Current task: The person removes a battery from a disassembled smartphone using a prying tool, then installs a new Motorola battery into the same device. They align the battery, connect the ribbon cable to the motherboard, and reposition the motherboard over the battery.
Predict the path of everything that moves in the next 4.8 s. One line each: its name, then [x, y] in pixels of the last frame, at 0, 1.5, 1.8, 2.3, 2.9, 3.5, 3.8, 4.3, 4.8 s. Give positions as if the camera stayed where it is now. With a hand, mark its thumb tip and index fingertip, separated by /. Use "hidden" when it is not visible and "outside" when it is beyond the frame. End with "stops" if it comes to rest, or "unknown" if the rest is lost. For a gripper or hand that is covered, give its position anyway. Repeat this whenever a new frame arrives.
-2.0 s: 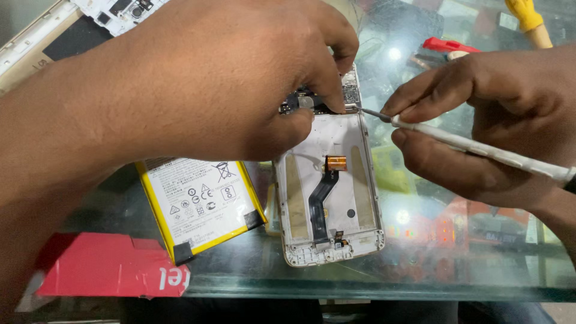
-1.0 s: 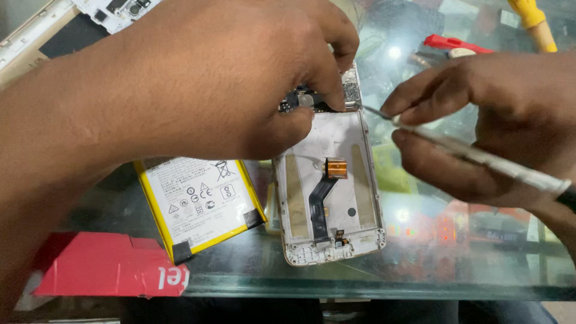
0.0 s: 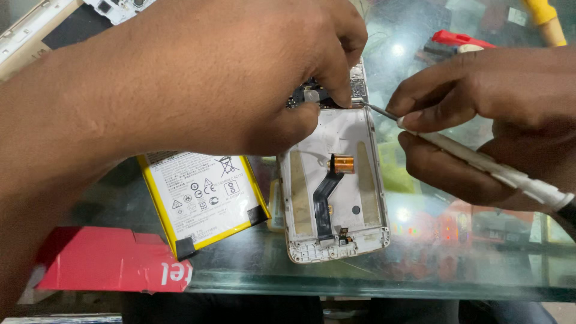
white precision screwdriver with black cap: [477, 160] [477, 140] [481, 127] [479, 98] [482, 89] [480, 97] [479, 100] [480, 110] [491, 88]
left hand: [299, 108]/[334, 91] [298, 116]/[327, 92] [302, 111]/[329, 92] [297, 109]/[331, 90] [292, 112]/[328, 95] [298, 117]/[333, 90] [299, 115]/[338, 88] [292, 107]/[332, 95] [320, 82]/[361, 58]
right hand: [405, 133]/[426, 124] [407, 138]/[419, 122] [408, 124]/[422, 113] [406, 93]/[422, 100] [416, 93]/[428, 99] [402, 97]/[425, 99] [399, 98]/[422, 100] [403, 103]/[423, 105] [420, 73]/[438, 56]

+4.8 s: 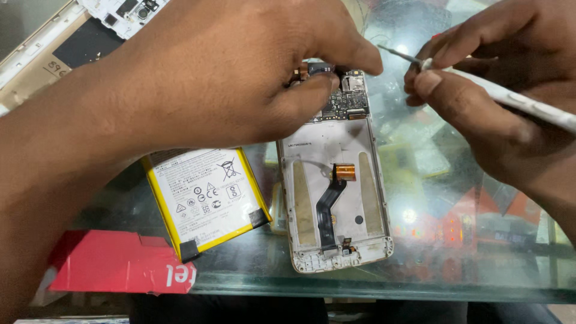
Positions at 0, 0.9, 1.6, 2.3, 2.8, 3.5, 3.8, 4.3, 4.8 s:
white precision screwdriver with black cap: [491, 90] [390, 113] stops
yellow-edged Motorola battery: [204, 192] [204, 192] [204, 192] [204, 160] [416, 52] [398, 107] [417, 56] [413, 35] [397, 29]
left hand: [320, 87]/[361, 63] [238, 117]/[240, 63] [240, 237]/[171, 171] [245, 207]/[116, 114] [386, 88]/outside [377, 121]/[385, 90] [380, 85]/[389, 26] [373, 80]/[370, 38] [362, 78]/outside
right hand: [420, 76]/[438, 59] [420, 80]/[386, 72] [360, 137]/[352, 95] [394, 87]/[381, 42] [401, 92]/[407, 53] [395, 107]/[395, 83] [412, 85]/[429, 58] [414, 93]/outside [403, 86]/outside

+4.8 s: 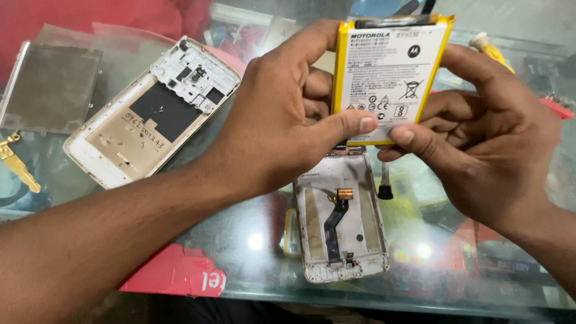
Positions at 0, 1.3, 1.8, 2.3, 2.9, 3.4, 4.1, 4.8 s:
yellow-edged Motorola battery: [389, 81] [402, 82] [400, 86] [403, 83] [403, 75] [403, 75] [377, 108] [376, 112]
left hand: [361, 120]/[360, 40] [357, 118]/[367, 95] [352, 110]/[356, 100] [361, 113]/[362, 105] [359, 131]/[364, 118] [361, 141]/[358, 54] [351, 118]/[373, 48] [347, 109]/[356, 75]
right hand: [397, 125]/[430, 32] [423, 114]/[416, 56] [410, 117]/[407, 67] [417, 126]/[413, 78] [404, 134]/[421, 72] [406, 132]/[441, 98] [398, 131]/[397, 72] [399, 135]/[408, 88]

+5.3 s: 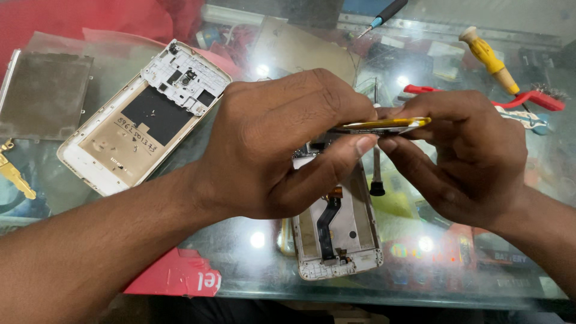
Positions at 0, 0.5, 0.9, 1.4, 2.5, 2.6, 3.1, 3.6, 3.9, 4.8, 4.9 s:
yellow-edged Motorola battery: [376, 127] [391, 123] [396, 126] [395, 113] [328, 124] [329, 144] [346, 147] [420, 82] [410, 118] [366, 187] [354, 193]
left hand: [364, 138]/[362, 122] [352, 135]/[365, 136] [356, 147]/[359, 150] [355, 131]/[367, 101] [309, 106]/[301, 83] [310, 127]/[309, 84] [314, 141]/[326, 75] [329, 133]/[361, 57] [329, 207]/[350, 139] [305, 190]/[334, 163] [301, 189]/[330, 162]
right hand: [393, 142]/[411, 106] [412, 126]/[430, 97] [408, 125]/[435, 99] [407, 121]/[442, 86] [369, 204]/[360, 190] [362, 207]/[375, 198] [422, 151]/[404, 140] [436, 122]/[461, 17] [412, 154]/[438, 55] [391, 215]/[397, 136] [385, 213]/[378, 142]

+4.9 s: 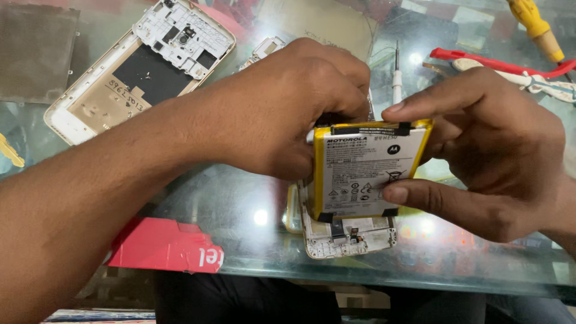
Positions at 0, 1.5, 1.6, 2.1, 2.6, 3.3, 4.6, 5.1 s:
yellow-edged Motorola battery: [365, 171] [347, 197] [346, 196] [348, 183] [347, 176] stops
left hand: [308, 166]/[341, 137] [330, 132]/[338, 117] [332, 129]/[341, 118] [319, 111]/[336, 104] [318, 103]/[345, 99] [323, 150]/[344, 97] [326, 153]/[331, 117] [326, 120]/[319, 117]
right hand: [398, 192]/[395, 115] [370, 220]/[360, 169] [376, 256]/[351, 205] [375, 236]/[360, 196] [376, 242]/[356, 196] [397, 232]/[385, 203] [382, 221]/[383, 204] [384, 219]/[386, 202]

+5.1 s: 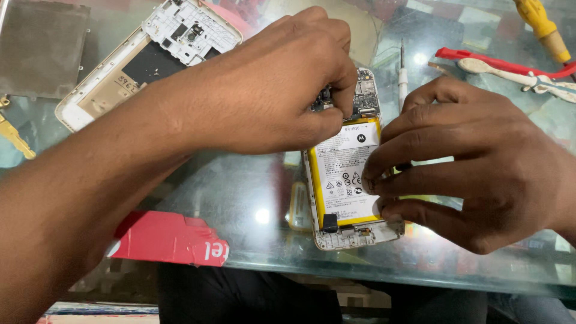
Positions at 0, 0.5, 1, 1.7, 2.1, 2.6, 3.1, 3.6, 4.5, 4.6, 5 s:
left hand: [330, 118]/[323, 116] [331, 97]/[335, 92] [325, 105]/[340, 104] [316, 121]/[338, 125] [320, 110]/[333, 112] [318, 113]/[321, 114] [322, 117]/[331, 116] [328, 123]/[330, 121] [326, 142]/[325, 125] [327, 134]/[327, 124] [314, 131]/[308, 120]
right hand: [388, 218]/[389, 201] [373, 152]/[379, 105] [387, 160]/[370, 116] [377, 164]/[374, 150] [376, 164]/[370, 152] [376, 166]/[370, 151] [378, 165]/[372, 150] [375, 168]/[369, 155] [373, 190]/[377, 129] [372, 209]/[372, 129] [370, 240]/[361, 119]

